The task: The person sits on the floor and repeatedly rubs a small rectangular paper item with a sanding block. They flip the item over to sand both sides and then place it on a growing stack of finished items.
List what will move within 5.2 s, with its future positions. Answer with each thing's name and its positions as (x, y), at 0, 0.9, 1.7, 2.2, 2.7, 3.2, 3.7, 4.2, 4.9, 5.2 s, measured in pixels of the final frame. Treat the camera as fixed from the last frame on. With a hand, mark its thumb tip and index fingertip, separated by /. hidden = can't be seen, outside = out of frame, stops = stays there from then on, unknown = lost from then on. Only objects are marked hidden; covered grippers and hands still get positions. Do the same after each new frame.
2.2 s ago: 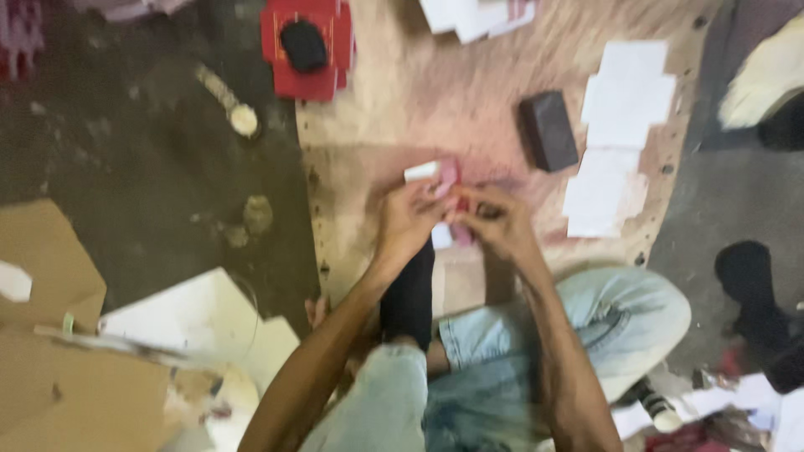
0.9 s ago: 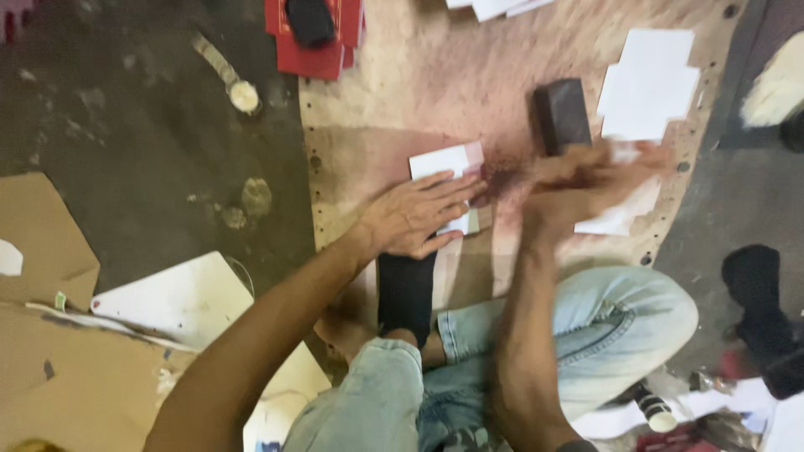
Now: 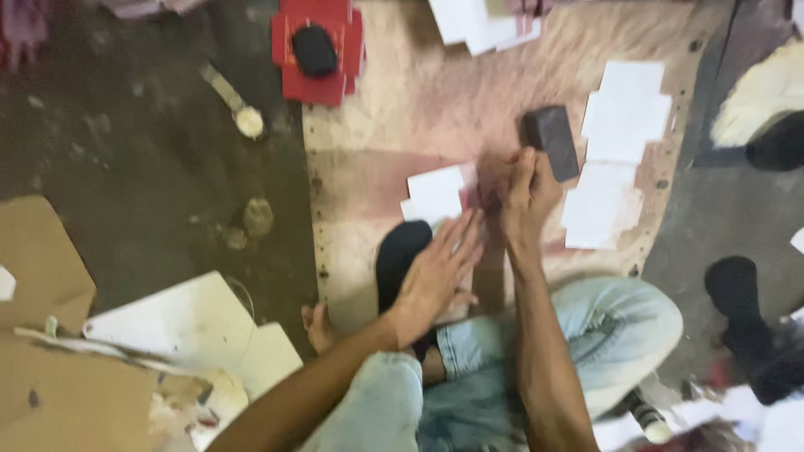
black sanding block: (553, 141) (553, 141) (480, 188) (480, 180) (517, 135) (550, 130) stops
stack of red and white box blanks: (442, 197) (459, 207) (442, 210) (443, 208) (453, 207) (430, 236) (456, 227) (429, 245) (457, 205) (444, 207)
left hand: (472, 300)/(483, 240) (469, 254)/(486, 182) (450, 254)/(435, 183) (459, 252)/(436, 179) (452, 248)/(428, 193) (414, 246)/(418, 229) (433, 242)/(424, 198) (395, 279)/(423, 248) (436, 238)/(452, 206) (437, 234)/(430, 204)
right hand: (517, 153)/(505, 170) (500, 201)/(565, 152) (476, 185)/(498, 155) (479, 180)/(493, 156) (496, 171)/(516, 137) (446, 248)/(442, 218) (485, 231)/(507, 199) (454, 291)/(443, 216) (486, 210)/(497, 207) (460, 227)/(465, 213)

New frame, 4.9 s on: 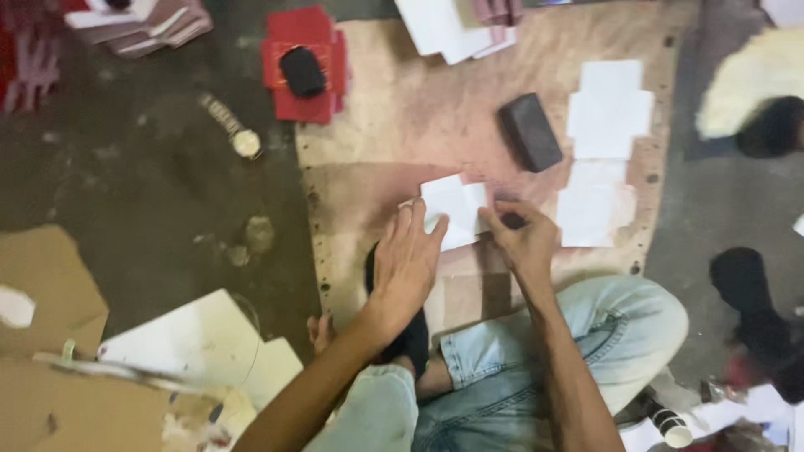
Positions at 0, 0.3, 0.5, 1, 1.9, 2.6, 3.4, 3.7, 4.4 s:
black sanding block: (530, 132) (530, 132) (530, 132) (530, 132) (530, 132) (530, 132) (530, 132) (530, 132) (505, 177)
stack of red and white box blanks: (450, 211) (437, 214) (419, 222) (422, 215) (444, 212) (446, 210) (438, 208) stops
left hand: (431, 244)/(444, 212) (431, 240)/(423, 211) (423, 231)/(417, 222) (422, 235)/(409, 225) (456, 212)/(425, 185) (458, 217)/(436, 190) (449, 285)/(459, 222) (450, 285)/(459, 220) (457, 276)/(454, 223)
right hand: (478, 214)/(489, 211) (454, 232)/(458, 219) (426, 243)/(427, 234) (436, 245)/(432, 214) (524, 168)/(521, 159) (546, 191)/(535, 187) (481, 218)/(504, 210) (489, 149)/(500, 144) (488, 177)/(518, 150)

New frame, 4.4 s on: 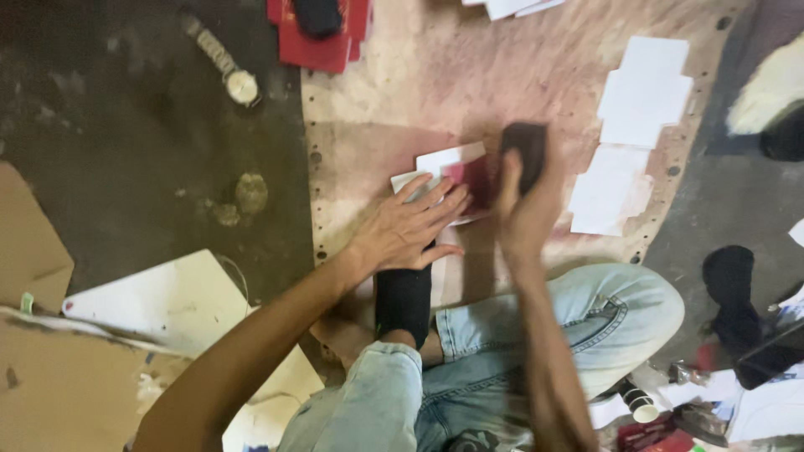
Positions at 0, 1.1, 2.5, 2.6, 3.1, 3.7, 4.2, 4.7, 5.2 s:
black sanding block: (524, 153) (514, 165) (565, 95) stops
stack of red and white box blanks: (447, 181) (454, 184) (423, 236) (423, 239) (432, 229) (450, 187) (424, 193) (453, 181) (450, 185)
left hand: (460, 253)/(460, 197) (444, 252)/(444, 201) (385, 254)/(407, 227) (390, 251)/(419, 231) (396, 254)/(420, 222) (451, 208)/(443, 177) (418, 196)/(424, 188) (464, 191)/(448, 185) (463, 194)/(448, 187)
right hand: (505, 152)/(542, 126) (493, 172)/(527, 142) (447, 275)/(463, 187) (459, 271)/(455, 194) (468, 223)/(468, 225) (460, 208)/(462, 194) (427, 222)/(429, 187) (487, 217)/(472, 164) (548, 105)/(589, 77)

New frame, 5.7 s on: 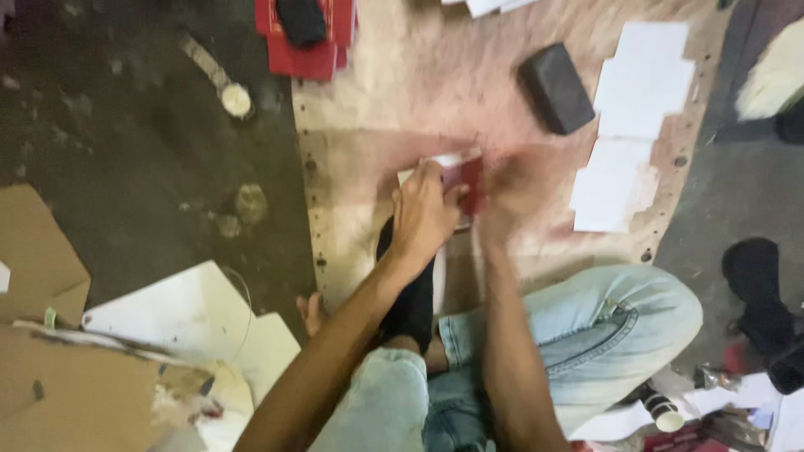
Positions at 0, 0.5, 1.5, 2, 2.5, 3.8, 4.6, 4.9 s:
black sanding block: (557, 88) (557, 88) (558, 88) (499, 167) (485, 169) (554, 107) stops
stack of red and white box blanks: (452, 183) (459, 188) (449, 188) (440, 185) (433, 186) (466, 173) outside outside
stack of red and white box blanks: (304, 55) (304, 55) (304, 55) (304, 55) (304, 55) (304, 55) (304, 6) (240, 20)
left hand: (458, 192)/(442, 171) (458, 192)/(442, 172) (458, 260)/(467, 201) (455, 252)/(458, 204) (454, 249)/(454, 201) (479, 183)/(467, 130) (282, 16)/(259, 13) (269, 122)/(262, 123)
right hand: (495, 145)/(504, 133) (479, 195)/(481, 202) (543, 118)/(574, 107) (492, 162)/(523, 131) (485, 174)/(516, 146) (496, 149)/(503, 117) outside (434, 170)/(434, 155)

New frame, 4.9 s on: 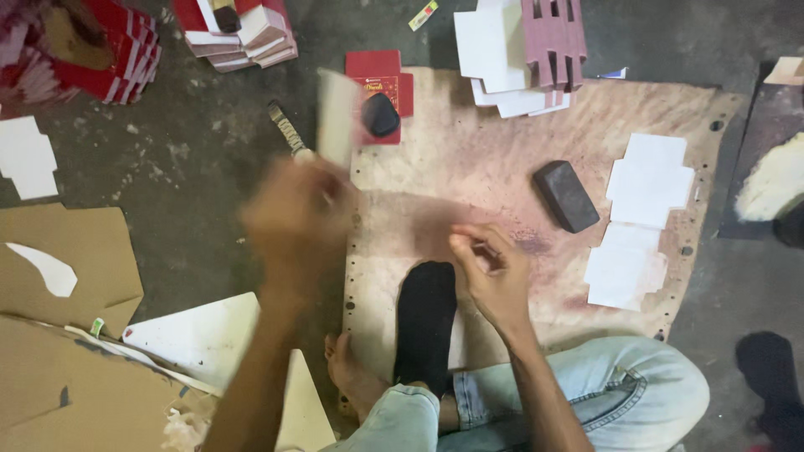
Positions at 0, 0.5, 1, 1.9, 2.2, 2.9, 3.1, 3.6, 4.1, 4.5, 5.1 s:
stack of red and white box blanks: (337, 119) (483, 256) (489, 266) (441, 290) (457, 276) (448, 262) (448, 261) (468, 253) (468, 250) (469, 250) (461, 246)
left hand: (337, 188)/(333, 189) (468, 266)/(470, 243) (458, 271)/(475, 245) (409, 308)/(430, 286) (424, 301)/(441, 274) (450, 269)/(439, 260) (445, 264)/(449, 256) (468, 307)/(494, 264) (474, 302)/(494, 262) (472, 305)/(491, 269) (479, 354)/(504, 298)
right hand: (462, 238)/(463, 225) (485, 276)/(490, 255) (500, 274)/(541, 239) (476, 317)/(470, 250) (483, 278)/(480, 285) (463, 273)/(463, 274) (454, 283)/(461, 258) (494, 267)/(496, 236) (520, 203)/(528, 183) (547, 205)/(557, 192) (495, 188)/(501, 185)

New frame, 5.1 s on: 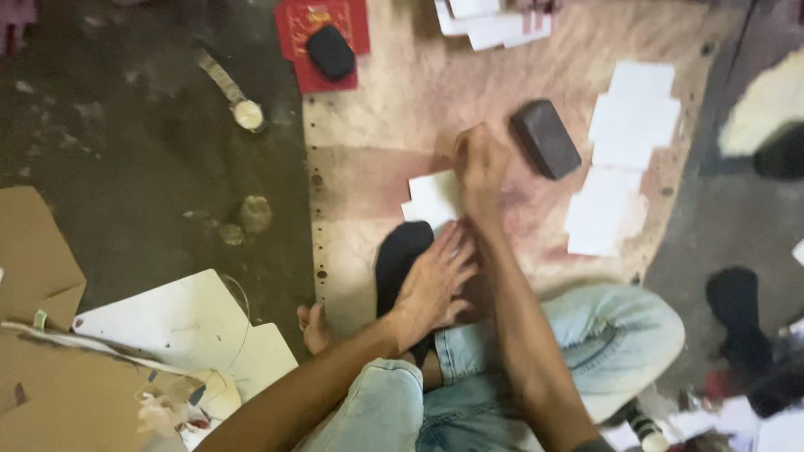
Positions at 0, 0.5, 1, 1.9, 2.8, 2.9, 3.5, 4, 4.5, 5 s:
black sanding block: (545, 138) (545, 138) (545, 138) (478, 195) (526, 124) (555, 114) stops
stack of red and white box blanks: (436, 201) (448, 197) (459, 208) (447, 207) (454, 210) (451, 209) (439, 212) (425, 249) (425, 247) (461, 204)
left hand: (460, 310)/(483, 252) (471, 284)/(471, 229) (469, 256)/(490, 186) (452, 258)/(436, 186) (452, 243)/(430, 191) (447, 224)/(439, 188) (451, 226)/(439, 174) (388, 282)/(402, 243) (387, 279)/(413, 245) (431, 233)/(447, 202)
right hand: (470, 134)/(476, 131) (492, 196)/(497, 191) (466, 253)/(478, 219) (481, 183)/(513, 159) (506, 158)/(529, 128) (522, 171)/(533, 152) (460, 221)/(464, 205) (447, 266)/(493, 205) (447, 289)/(459, 211) (481, 216)/(495, 209)

